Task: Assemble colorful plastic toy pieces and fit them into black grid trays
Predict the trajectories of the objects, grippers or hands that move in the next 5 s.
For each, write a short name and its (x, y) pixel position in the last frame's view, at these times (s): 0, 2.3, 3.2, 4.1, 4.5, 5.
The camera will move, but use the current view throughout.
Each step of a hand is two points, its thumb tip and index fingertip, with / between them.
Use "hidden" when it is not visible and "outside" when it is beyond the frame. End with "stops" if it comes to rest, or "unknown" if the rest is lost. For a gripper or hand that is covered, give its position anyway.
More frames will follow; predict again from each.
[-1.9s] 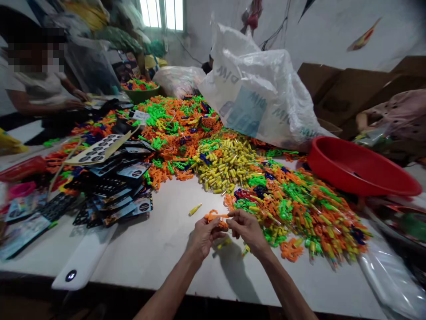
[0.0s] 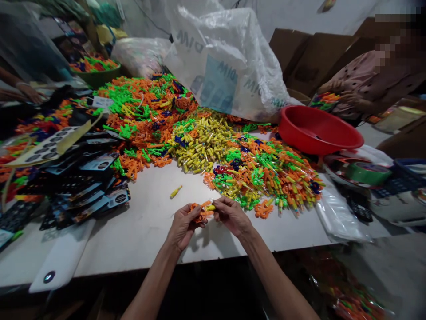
bunch of yellow plastic darts: hidden (189, 172) (183, 181) (175, 197) (164, 193) (152, 191)
left hand: (202, 207)/(200, 210) (195, 178)/(193, 172) (191, 182)/(189, 179) (182, 207)/(186, 193) (175, 193)/(174, 192) (164, 191)/(163, 191)
right hand: (215, 202)/(216, 207) (188, 171)/(191, 172) (192, 186)/(188, 186) (176, 188)/(174, 189) (181, 181)/(184, 181) (165, 206)/(168, 200)

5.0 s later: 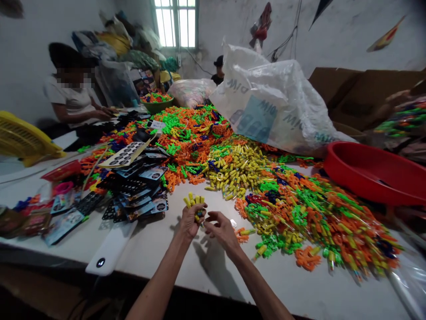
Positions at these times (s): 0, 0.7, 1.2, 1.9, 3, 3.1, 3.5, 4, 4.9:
bunch of yellow plastic darts: (194, 203) (191, 211) (181, 210) (191, 218) (205, 219) (204, 219) (206, 219) (209, 221) (211, 222)
orange plastic toy gun: hidden hidden (195, 186) (215, 206) (229, 213) (229, 214) (232, 216) (230, 219) (235, 222)
left hand: (206, 205)/(203, 204) (200, 215)/(196, 210) (193, 212)/(191, 212) (206, 220)/(203, 218) (220, 221)/(216, 219) (219, 221)/(215, 219) (221, 223)/(218, 220) (223, 225)/(220, 224) (226, 224)/(222, 224)
right hand: (204, 220)/(206, 215) (205, 216)/(200, 216) (195, 186)/(195, 186) (214, 208)/(221, 210) (231, 212)/(234, 215) (230, 214)/(233, 217) (230, 216)/(235, 217) (233, 220)/(234, 208) (237, 217)/(238, 210)

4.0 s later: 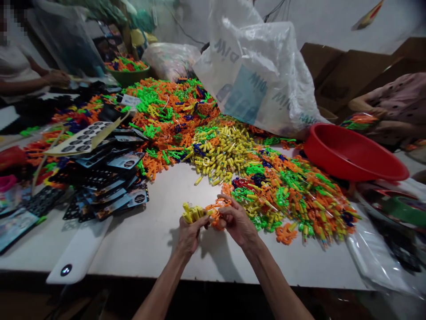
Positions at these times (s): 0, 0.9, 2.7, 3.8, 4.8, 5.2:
bunch of yellow plastic darts: (193, 213) (195, 214) (162, 206) (162, 215) (189, 219) (181, 212)
orange plastic toy gun: hidden hidden hidden (189, 180) (224, 204) hidden
left hand: (208, 217)/(205, 215) (211, 215)/(206, 215) (173, 207)/(170, 210) (177, 216)/(172, 210) (203, 222)/(200, 217) (196, 215)/(193, 214)
right hand: (219, 211)/(220, 197) (222, 207)/(223, 199) (154, 158)/(159, 152) (184, 178)/(189, 171) (220, 202)/(224, 204) (203, 193)/(205, 186)

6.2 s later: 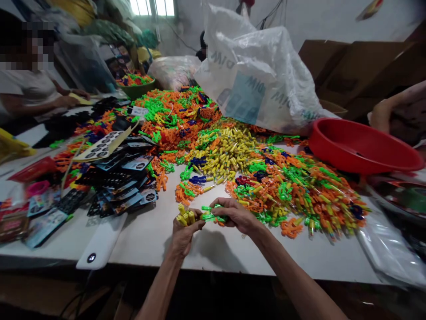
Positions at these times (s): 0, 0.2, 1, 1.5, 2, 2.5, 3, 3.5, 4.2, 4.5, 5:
bunch of yellow plastic darts: (186, 217) (192, 218) (181, 209) (175, 212) (178, 213) (187, 215) (193, 218) (180, 210) (181, 217) stops
dark blue plastic toy gun: (198, 180) (198, 180) (198, 180) (198, 180) (203, 192) (210, 206) (214, 209) (227, 188) (227, 188) (227, 188) hidden
orange plastic toy gun: hidden hidden hidden hidden hidden hidden hidden (193, 190) (203, 206) (202, 208) (225, 199)
left hand: (206, 223)/(200, 216) (210, 223)/(203, 217) (193, 211)/(192, 211) (189, 214)/(186, 215) (190, 213)/(189, 213) (200, 219)/(199, 218) (207, 223)/(206, 224) (193, 212)/(189, 215) (196, 219)/(191, 214) (198, 220)/(193, 214) (197, 215)/(193, 213)
right hand: (212, 212)/(212, 212) (215, 213)/(215, 214) (210, 192)/(210, 194) (199, 187)/(197, 183) (201, 187)/(205, 188) (208, 201)/(210, 202) (208, 209)/(213, 210) (206, 188)/(204, 185) (202, 202)/(210, 205) (205, 205)/(212, 208) (224, 193)/(228, 195)

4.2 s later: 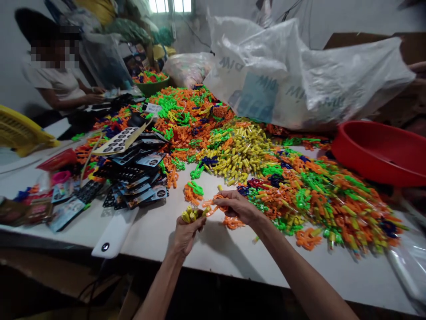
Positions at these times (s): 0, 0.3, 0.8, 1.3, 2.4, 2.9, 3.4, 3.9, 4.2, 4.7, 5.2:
bunch of yellow plastic darts: (191, 215) (193, 215) (193, 217) (178, 209) (187, 214) (192, 218) (197, 218) (185, 208) (184, 212) (191, 217) (193, 217)
orange plastic toy gun: (214, 206) (213, 208) (236, 200) hidden hidden hidden hidden hidden hidden hidden hidden
green plastic toy gun: (196, 188) (196, 188) (196, 188) (200, 181) (210, 210) (223, 211) (230, 211) hidden hidden hidden hidden
orange plastic toy gun: (191, 196) (191, 196) (191, 196) (191, 196) (191, 196) (191, 196) (191, 196) (191, 196) (198, 194) (209, 196) (210, 210)
left hand: (206, 219)/(201, 213) (209, 219)/(203, 213) (206, 215)/(202, 212) (192, 209)/(189, 208) (206, 214)/(201, 211) (208, 221)/(205, 217) (214, 219)/(212, 218) (198, 207)/(198, 212) (197, 211)/(193, 216) (205, 220)/(197, 219) (209, 221)/(200, 220)
right hand: (214, 202)/(222, 206) (216, 205)/(223, 209) (235, 194)/(240, 196) (206, 185)/(205, 187) (215, 212)/(216, 213) (223, 205)/(228, 210) unknown

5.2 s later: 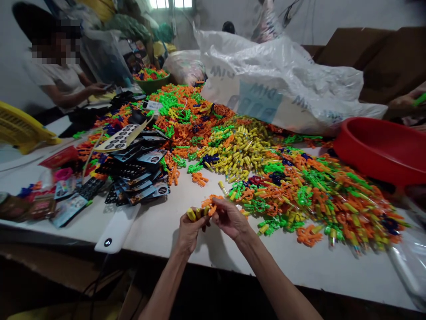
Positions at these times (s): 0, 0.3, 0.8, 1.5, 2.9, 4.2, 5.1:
bunch of yellow plastic darts: (194, 213) (194, 217) (188, 208) (195, 215) (204, 215) (200, 214) (205, 214)
orange plastic toy gun: (200, 179) (200, 179) (200, 179) (213, 202) (224, 205) hidden hidden
green plastic toy gun: (195, 167) (195, 167) (195, 167) (195, 167) (195, 167) (213, 196) (222, 196)
left hand: (211, 217)/(202, 216) (211, 218)/(204, 217) (202, 208)/(198, 208) (212, 216)/(209, 217) (219, 216)/(216, 213) (212, 215)/(209, 220) (215, 212)/(214, 220)
right hand: (212, 200)/(215, 204) (209, 202)/(216, 206) (212, 178)/(212, 175) (210, 199)/(212, 205) (220, 203)/(223, 208) (211, 194)/(215, 192) (217, 200)/(220, 199)

